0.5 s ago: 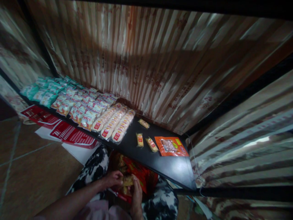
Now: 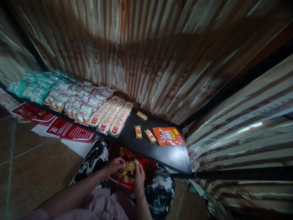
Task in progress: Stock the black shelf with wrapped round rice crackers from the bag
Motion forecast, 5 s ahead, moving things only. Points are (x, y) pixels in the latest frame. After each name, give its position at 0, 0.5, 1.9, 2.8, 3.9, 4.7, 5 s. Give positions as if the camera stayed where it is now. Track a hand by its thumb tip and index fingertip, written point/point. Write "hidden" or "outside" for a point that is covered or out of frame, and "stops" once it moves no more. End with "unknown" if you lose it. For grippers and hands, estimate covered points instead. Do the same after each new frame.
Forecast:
small yellow wrapped cracker packet: (130, 166) (132, 159) (129, 152) (128, 150) (124, 149) (128, 144) (127, 143)
left hand: (126, 165)/(125, 165) (128, 163)/(125, 162) (127, 156)/(127, 155) (123, 149)/(122, 154) (124, 141)/(122, 146) (123, 146)/(126, 145) (123, 145)/(125, 144)
right hand: (137, 162)/(134, 160) (134, 162)/(134, 159) (132, 154)/(131, 152) (129, 155)/(136, 147) (126, 153)/(126, 151) (127, 148)/(130, 146) (128, 146)/(129, 146)

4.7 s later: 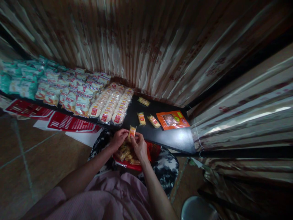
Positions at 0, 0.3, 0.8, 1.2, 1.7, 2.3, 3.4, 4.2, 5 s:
small yellow wrapped cracker packet: (132, 133) (131, 132) (133, 124) (133, 117) (138, 116) (136, 105) (136, 98) (138, 94) (137, 93)
small yellow wrapped cracker packet: (141, 119) (141, 119) (141, 119) (141, 119) (150, 118) stops
left hand: (128, 134)/(130, 133) (127, 134)/(129, 132) (129, 127)/(131, 125) (130, 123)/(132, 119) (135, 121)/(136, 116) (136, 110)/(136, 107) (138, 105)/(139, 103) (138, 100)/(139, 98) (138, 99)/(137, 97)
right hand: (132, 136)/(134, 134) (132, 135)/(134, 134) (134, 128)/(135, 126) (134, 122)/(136, 118) (138, 119)/(145, 113) (137, 109)/(138, 103) (138, 103)/(138, 100) (139, 98)/(140, 97) (138, 97)/(138, 97)

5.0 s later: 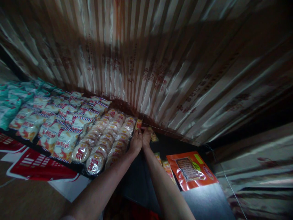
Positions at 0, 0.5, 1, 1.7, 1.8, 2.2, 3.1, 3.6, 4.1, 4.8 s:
small yellow wrapped cracker packet: (152, 134) (152, 134) (149, 134) (139, 159) (139, 163) (145, 170) (150, 211) outside outside outside
small yellow wrapped cracker packet: (158, 159) (158, 159) (159, 166) (160, 178) (168, 188) stops
small yellow wrapped cracker packet: (168, 171) (168, 171) (168, 171) (170, 177) (170, 179) (174, 182) stops
orange snack pouch: (191, 170) (191, 170) (191, 170) (191, 170) (191, 170) (193, 172) (193, 176) stops
left hand: (139, 133)/(139, 129) (139, 133)/(140, 129) (142, 137)/(143, 135) (137, 165)/(140, 160) (136, 170)/(140, 165) (146, 186)/(150, 175) outside/(153, 208) outside outside outside
right hand: (140, 129)/(140, 128) (142, 133)/(139, 127) (147, 138)/(146, 131) (139, 164)/(136, 156) (138, 168)/(135, 159) (148, 176)/(145, 163) (150, 213)/(148, 196) outside/(147, 211) outside outside

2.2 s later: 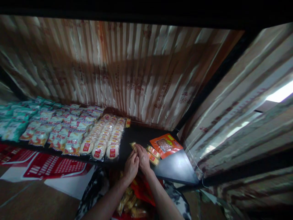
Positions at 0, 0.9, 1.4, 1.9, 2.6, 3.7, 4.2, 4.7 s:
small yellow wrapped cracker packet: (134, 147) (136, 160) (135, 168) (135, 181) (136, 189) (134, 193) (129, 191) (130, 190)
left hand: (136, 158)/(138, 152) (140, 175)/(140, 165) (139, 189)/(141, 175) (135, 198)/(134, 181) (134, 204)/(134, 184) (128, 200)/(132, 195) (131, 196)/(134, 192) unknown
right hand: (138, 153)/(135, 146) (139, 167)/(138, 161) (138, 177)/(138, 171) (138, 184)/(137, 179) (140, 191)/(138, 187) (141, 197)/(141, 193) (135, 202)/(132, 198) (134, 203)/(132, 198)

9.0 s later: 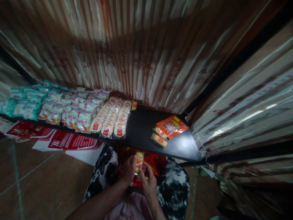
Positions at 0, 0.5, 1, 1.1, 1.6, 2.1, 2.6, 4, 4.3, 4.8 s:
small yellow wrapped cracker packet: (139, 161) (138, 159) (139, 153) (139, 149) (139, 131) (137, 125) (136, 120) (135, 110) stops
left hand: (137, 157)/(138, 162) (135, 155)/(137, 160) (135, 149)/(137, 155) (135, 145)/(137, 152) (134, 133)/(136, 132) (135, 130)/(135, 126) (136, 127)/(136, 124) (137, 115)/(139, 113) stops
right hand: (140, 169)/(141, 164) (139, 166)/(139, 162) (140, 160)/(140, 156) (140, 156)/(140, 152) (139, 136)/(139, 136) (138, 131)/(139, 128) (138, 125)/(138, 124) (136, 115)/(137, 114) stops

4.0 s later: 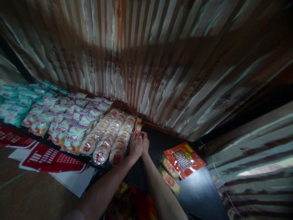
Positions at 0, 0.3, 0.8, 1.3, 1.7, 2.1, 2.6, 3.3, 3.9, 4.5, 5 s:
small yellow wrapped cracker packet: hidden hidden hidden hidden hidden hidden hidden hidden (123, 216) (127, 214) (129, 217)
left hand: (140, 138)/(143, 134) (139, 138)/(140, 134) (139, 137)/(141, 133) (139, 137)/(140, 133) (139, 139)/(141, 135) (138, 151)/(141, 148) (139, 182)/(143, 177) outside/(120, 219) (119, 218)/(123, 209) outside/(126, 206) outside/(127, 213)
right hand: (139, 137)/(140, 134) (139, 136)/(140, 134) (140, 135)/(139, 134) (139, 136)/(138, 133) (139, 139)/(138, 135) (139, 151)/(137, 145) (140, 179)/(137, 171) outside/(119, 218) outside/(122, 212) outside/(126, 214) (133, 218)/(130, 219)

